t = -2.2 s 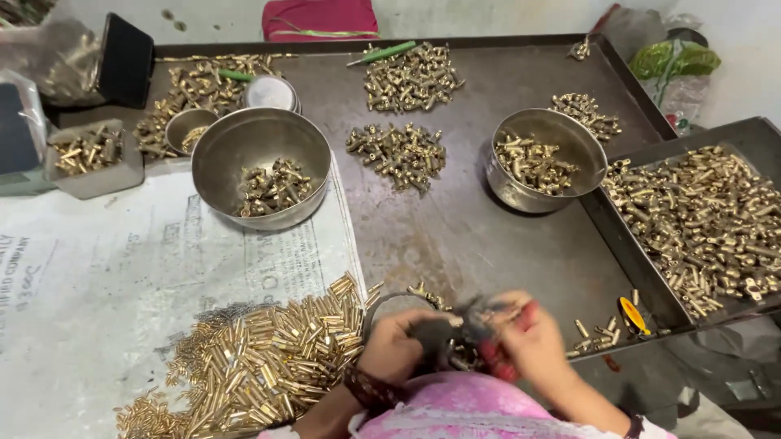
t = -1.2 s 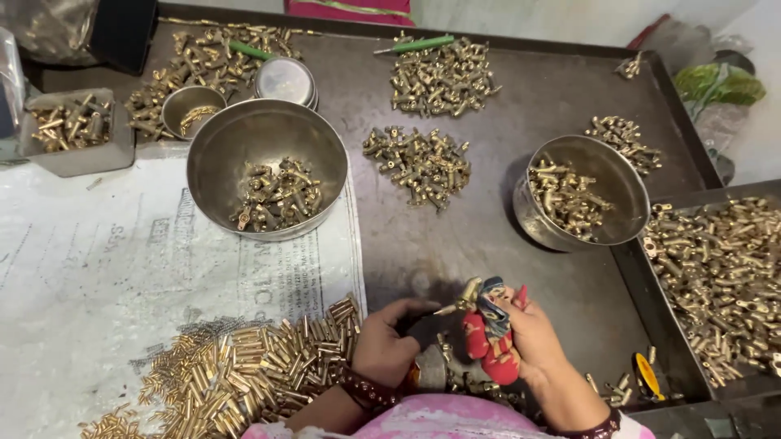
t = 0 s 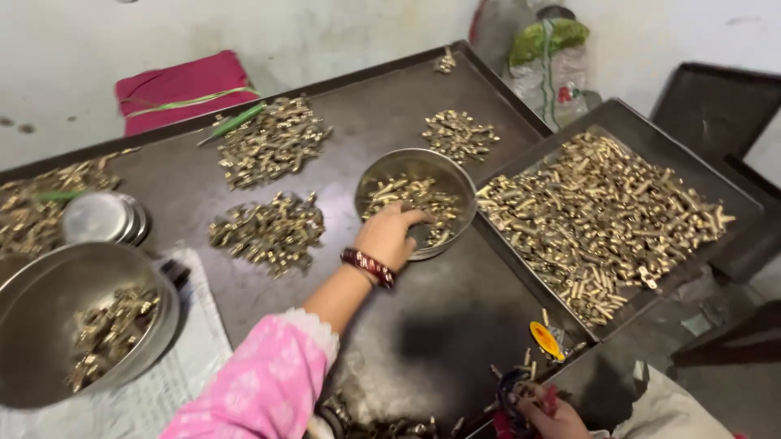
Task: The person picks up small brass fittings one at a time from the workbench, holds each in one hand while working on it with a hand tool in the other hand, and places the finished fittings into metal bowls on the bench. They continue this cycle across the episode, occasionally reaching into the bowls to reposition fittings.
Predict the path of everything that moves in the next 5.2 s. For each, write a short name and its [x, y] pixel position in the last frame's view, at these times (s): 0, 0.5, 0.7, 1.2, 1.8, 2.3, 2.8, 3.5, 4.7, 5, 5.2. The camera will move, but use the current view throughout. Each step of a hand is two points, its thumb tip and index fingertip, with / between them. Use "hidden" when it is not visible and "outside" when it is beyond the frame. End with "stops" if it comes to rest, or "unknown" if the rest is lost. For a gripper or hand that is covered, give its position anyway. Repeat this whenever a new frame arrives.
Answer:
red-handled tool with blue wrap: [517, 398] [501, 407] [488, 419] [521, 430] outside [408, 404] [390, 407] [404, 378] [512, 248] [560, 325] [559, 344]
dark grey hand tool: [431, 369] [492, 335] [491, 339] [486, 350] outside [262, 430] [322, 438] hidden hidden hidden hidden
left hand: [409, 240]/[430, 219] [482, 346]/[507, 333] [522, 361]/[537, 363] [480, 355]/[497, 339] outside [266, 438]/[274, 403] outside/[335, 413] [366, 426]/[376, 404] [364, 421]/[348, 380] [365, 430]/[373, 387] [401, 423]/[409, 377]
right hand: [521, 403]/[512, 384] [507, 427]/[490, 393] [504, 433]/[494, 418] [526, 431]/[518, 413] outside [408, 410]/[406, 388] [380, 416]/[385, 403] [397, 394]/[400, 394] [504, 248]/[514, 247] [559, 328]/[569, 307] [555, 347]/[558, 333]

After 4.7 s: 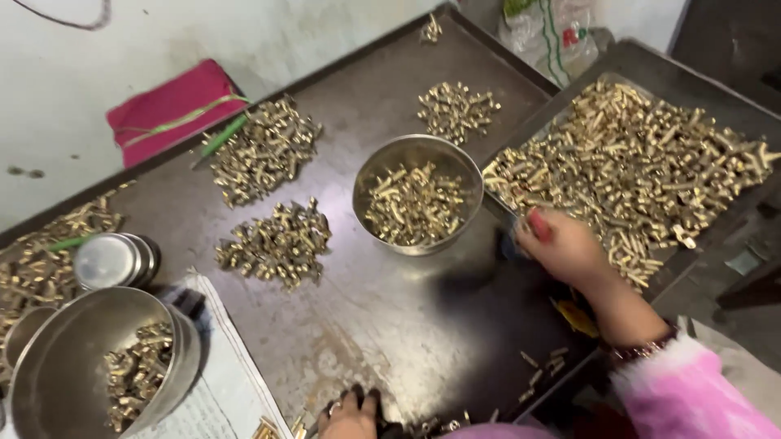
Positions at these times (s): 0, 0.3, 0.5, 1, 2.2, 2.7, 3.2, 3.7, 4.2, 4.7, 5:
red-handled tool with blue wrap: [527, 234] [590, 311] [591, 332] [534, 334] outside [427, 410] outside [464, 426] [545, 305] [501, 340] [490, 387]
dark grey hand tool: hidden hidden hidden hidden outside outside outside [417, 431] [415, 238] [453, 340] [420, 405]
small brass fitting: hidden hidden hidden hidden hidden [413, 412] outside hidden hidden hidden hidden
left hand: [395, 425]/[374, 385] [396, 437]/[399, 391] [430, 433]/[433, 383] outside outside outside outside outside/[413, 396] [402, 236]/[410, 218] [463, 339]/[459, 317] [413, 418]/[435, 388]
right hand: [519, 236]/[530, 233] [589, 315]/[598, 290] [587, 336]/[589, 319] [554, 334]/[557, 334] outside [413, 419]/[436, 407] outside [450, 428]/[449, 398] [550, 312]/[557, 302] [491, 344]/[492, 318] [478, 394]/[479, 357]

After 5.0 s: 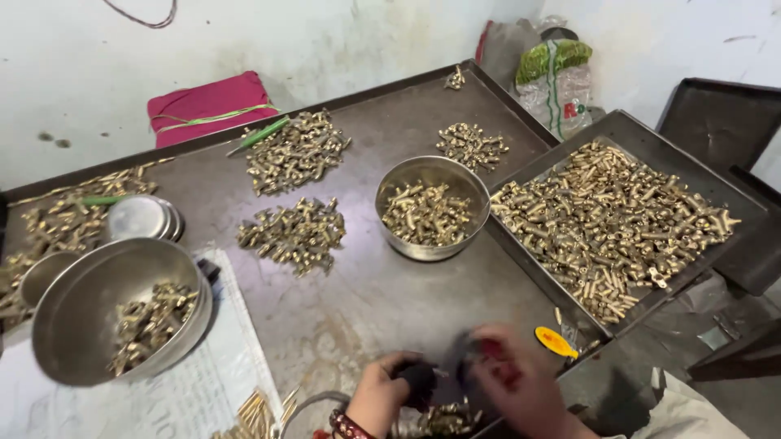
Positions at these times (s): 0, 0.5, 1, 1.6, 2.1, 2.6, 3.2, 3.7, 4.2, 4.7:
red-handled tool with blue wrap: [486, 360] [402, 434] [406, 402] [427, 416] [480, 381] [529, 361] [541, 369] [525, 318] [533, 352] [496, 365]
dark grey hand tool: [417, 380] [364, 435] [321, 414] [368, 421] [426, 397] [430, 240] [466, 351] outside [400, 430] [400, 417]
yellow oval tag: [555, 341] [555, 341] [555, 341] [555, 341] [555, 341] [555, 341] [555, 341] [536, 349] [518, 357] [521, 359]
small brass fitting: hidden hidden hidden [388, 402] [445, 372] [436, 228] hidden hidden hidden hidden
left hand: [410, 392]/[432, 367] outside/[385, 422] [323, 423]/[329, 387] [373, 420]/[381, 398] [418, 407]/[442, 363] [425, 243]/[427, 223] [461, 358]/[472, 336] [395, 434]/[393, 418] outside/[370, 430] [395, 425]/[404, 394]
right hand: [475, 365]/[478, 333] [390, 438]/[391, 421] [403, 418]/[407, 398] [414, 417]/[403, 403] [469, 391]/[458, 371] [515, 355]/[513, 345] [533, 371]/[536, 356] [534, 321]/[537, 313] [538, 359]/[546, 350] [489, 375]/[492, 356]

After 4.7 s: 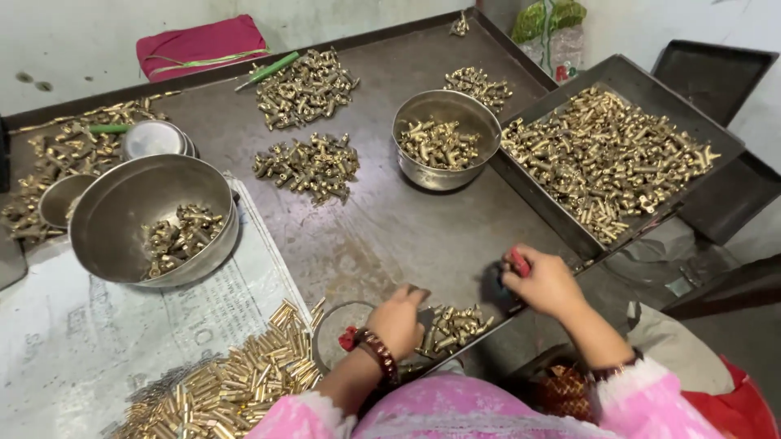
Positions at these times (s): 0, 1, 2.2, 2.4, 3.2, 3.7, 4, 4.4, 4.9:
red-handled tool with blue wrap: [509, 273] [437, 269] [436, 302] [443, 293] [461, 150] [466, 291] [469, 331] [552, 251] [535, 247]
dark grey hand tool: [422, 321] [400, 293] [375, 302] [390, 311] [380, 303] [377, 299] [362, 301] [358, 312] [330, 296]
left hand: [417, 327]/[425, 301] [409, 290]/[422, 289] [375, 313]/[381, 281] [389, 322]/[397, 292] [379, 312]/[387, 284] [371, 314]/[387, 286] [360, 315]/[373, 289] [352, 327]/[369, 297] [334, 295]/[340, 285]
right hand: [503, 281]/[505, 267] [435, 283]/[433, 255] [442, 307]/[446, 299] [433, 305]/[439, 287] [454, 159]/[473, 152] [459, 294]/[456, 291] [458, 356]/[464, 343] [547, 265]/[554, 251] [533, 259]/[540, 249]

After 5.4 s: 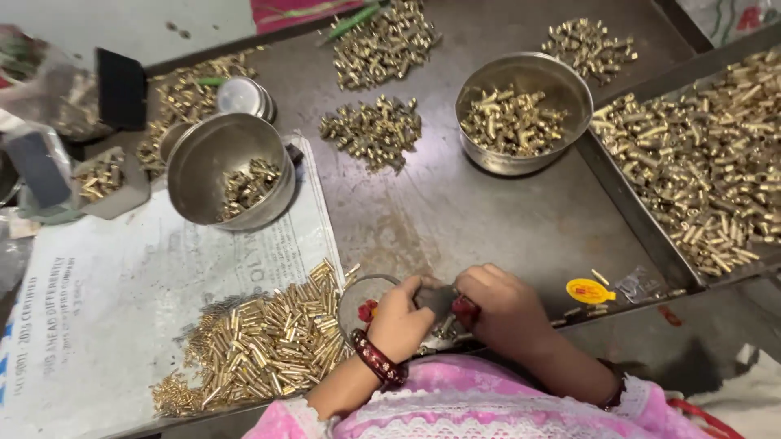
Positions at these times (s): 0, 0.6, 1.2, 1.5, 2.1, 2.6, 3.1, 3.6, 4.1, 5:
red-handled tool with blue wrap: [465, 309] [492, 317] [581, 288] [499, 312] [516, 293] [553, 186] [596, 149] [529, 331] [546, 293] [613, 267]
dark grey hand tool: [433, 300] [443, 313] [454, 314] [455, 309] [465, 296] [464, 265] [446, 305] [449, 316] [484, 283] [446, 305]
small brass fitting: hidden hidden hidden hidden [487, 281] [531, 179] hidden hidden hidden hidden
left hand: [429, 309]/[442, 287] [449, 310]/[459, 297] [465, 312]/[473, 300] [452, 319]/[472, 288] [467, 299]/[478, 281] [457, 274]/[467, 249] [451, 308]/[454, 297] [449, 350]/[444, 316] [487, 293]/[479, 266] [422, 344]/[430, 337]
right hand: [465, 301]/[466, 291] [483, 317]/[483, 285] [577, 267]/[576, 260] [504, 329]/[492, 307] [505, 275]/[502, 284] [536, 174]/[535, 178] [589, 131]/[587, 133] [529, 329]/[533, 324] [539, 299]/[539, 288] [606, 272]/[620, 259]

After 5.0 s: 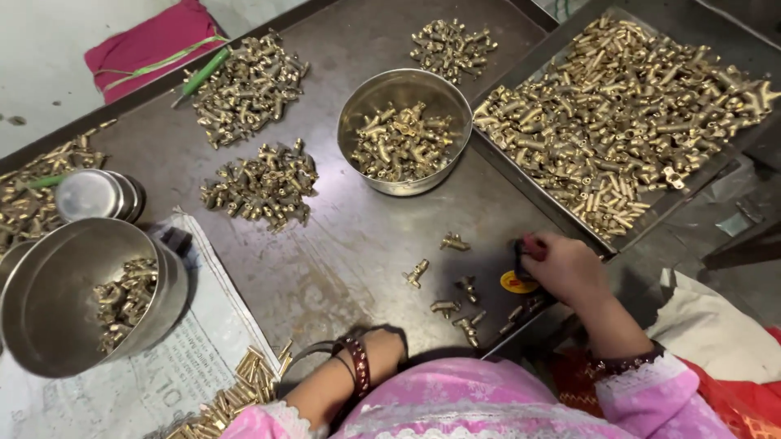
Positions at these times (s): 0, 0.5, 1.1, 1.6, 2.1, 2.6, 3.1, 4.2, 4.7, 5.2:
red-handled tool with blue wrap: [528, 254] [584, 283] [570, 332] [466, 355] [445, 338] [448, 357] [442, 235] [463, 336] [494, 301] [603, 285]
dark grey hand tool: [397, 341] [430, 344] [489, 349] [389, 327] [407, 346] [409, 355] [386, 329] [412, 333] [416, 203] [467, 289]
small brass fitting: [454, 243] [454, 243] [454, 243] [454, 243] [454, 243] [454, 243] [439, 244] [442, 325] hidden hidden
left hand: [386, 394]/[392, 381] [403, 382]/[410, 368] [490, 357]/[499, 321] [401, 321]/[409, 311] [413, 343]/[425, 329] [417, 354]/[424, 352] [386, 336]/[400, 307] [412, 341]/[418, 317] [404, 224]/[424, 186] [458, 301]/[473, 283]
right hand: [524, 261]/[531, 244] [574, 286]/[589, 268] [551, 337]/[556, 317] [465, 369]/[458, 334] [443, 338]/[438, 304] [447, 366]/[440, 348] [444, 252]/[451, 237] [450, 343]/[450, 317] [473, 303]/[483, 286] [597, 291]/[592, 263]

